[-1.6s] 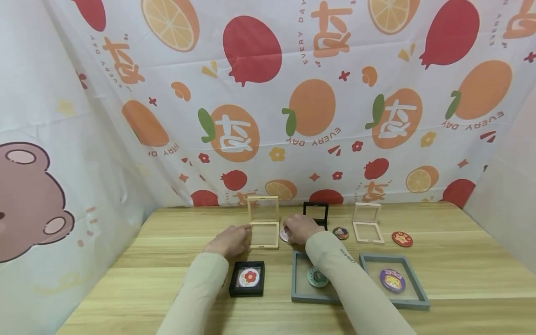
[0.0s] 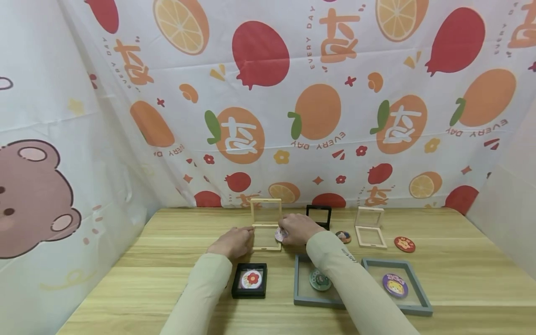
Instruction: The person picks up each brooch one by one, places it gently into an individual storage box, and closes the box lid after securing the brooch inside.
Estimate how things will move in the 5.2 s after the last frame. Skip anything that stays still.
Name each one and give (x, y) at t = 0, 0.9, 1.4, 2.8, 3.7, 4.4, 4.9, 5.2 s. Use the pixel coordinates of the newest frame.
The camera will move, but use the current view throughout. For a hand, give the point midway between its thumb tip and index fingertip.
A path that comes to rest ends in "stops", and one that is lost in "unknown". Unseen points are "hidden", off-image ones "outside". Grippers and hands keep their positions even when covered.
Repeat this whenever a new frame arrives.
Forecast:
pale pink round brooch: (280, 235) (271, 236) (267, 238) (264, 230) stops
left hand: (239, 244) (240, 243) (239, 247) (240, 237) (234, 207) (238, 200) stops
right hand: (268, 237) (261, 239) (257, 241) (255, 233) (266, 207) (265, 202) stops

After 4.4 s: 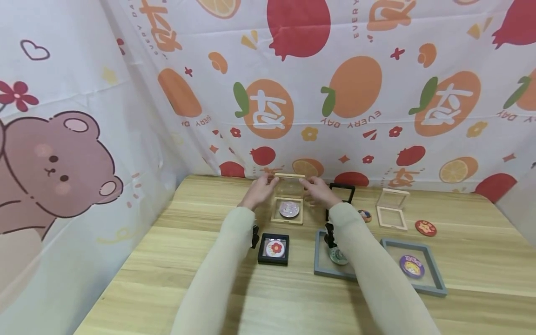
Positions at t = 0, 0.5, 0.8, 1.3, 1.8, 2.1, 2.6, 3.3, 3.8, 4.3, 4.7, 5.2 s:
light wooden hinged display box: (288, 199) (288, 199) (288, 201) (288, 204) (287, 206) (287, 209) stops
left hand: (262, 177) (264, 174) (264, 176) (262, 184) (261, 187) (262, 189) (264, 193) (265, 199) (266, 204) (265, 207) (266, 214) (266, 213)
right hand: (289, 180) (289, 179) (288, 180) (286, 187) (283, 193) (286, 199) (282, 197) (283, 207) (283, 207) (284, 214) stops

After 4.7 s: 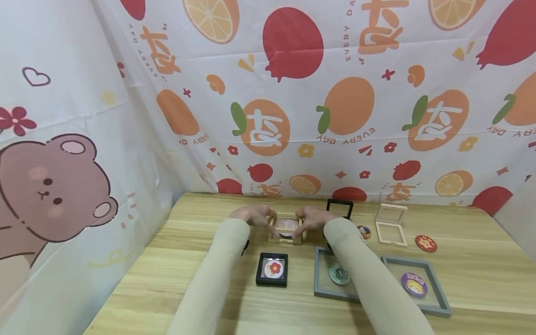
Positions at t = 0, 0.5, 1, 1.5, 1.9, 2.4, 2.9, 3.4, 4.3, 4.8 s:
left hand: (264, 230) (264, 229) (264, 234) (262, 239) (261, 240) (262, 239) (261, 240) (261, 241) (277, 219) (294, 224)
right hand: (282, 232) (280, 232) (281, 236) (282, 238) (283, 239) (282, 239) (281, 239) (281, 240) (299, 220) (324, 224)

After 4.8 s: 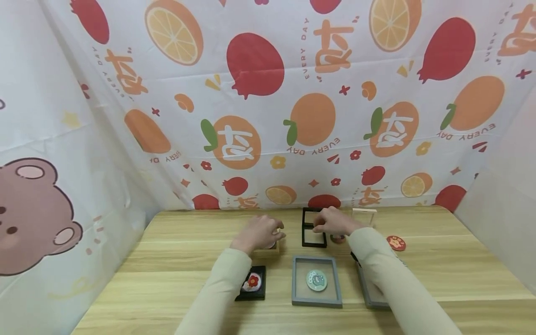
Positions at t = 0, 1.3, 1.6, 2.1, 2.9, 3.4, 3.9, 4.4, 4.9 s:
left hand: (270, 234) (292, 247) (291, 251) (291, 248) (287, 245) (286, 244) (285, 249) stops
right hand: (299, 231) (323, 238) (322, 239) (323, 239) (324, 240) (324, 239) (323, 239) (320, 237) (316, 238)

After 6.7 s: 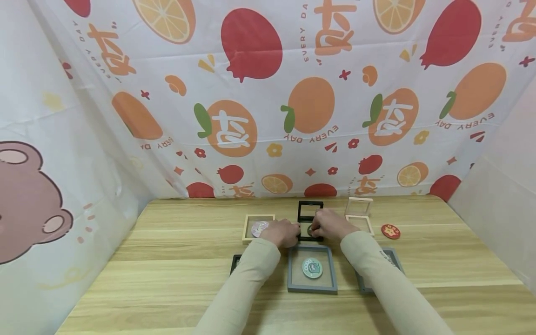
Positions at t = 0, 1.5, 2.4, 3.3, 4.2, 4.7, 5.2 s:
right hand: (299, 235) (296, 231) (307, 205) (306, 203) (302, 216) (303, 220) (303, 222)

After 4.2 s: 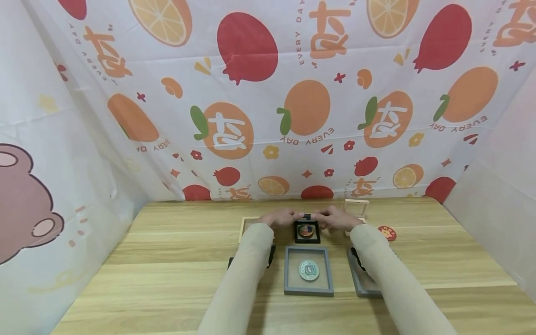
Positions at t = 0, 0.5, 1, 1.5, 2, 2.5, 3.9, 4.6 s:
left hand: (288, 219) (289, 223) (288, 224) (290, 229) (289, 230) (287, 232) stops
right hand: (299, 218) (300, 221) (299, 224) (299, 226) (298, 229) (297, 230) (298, 233) (301, 236)

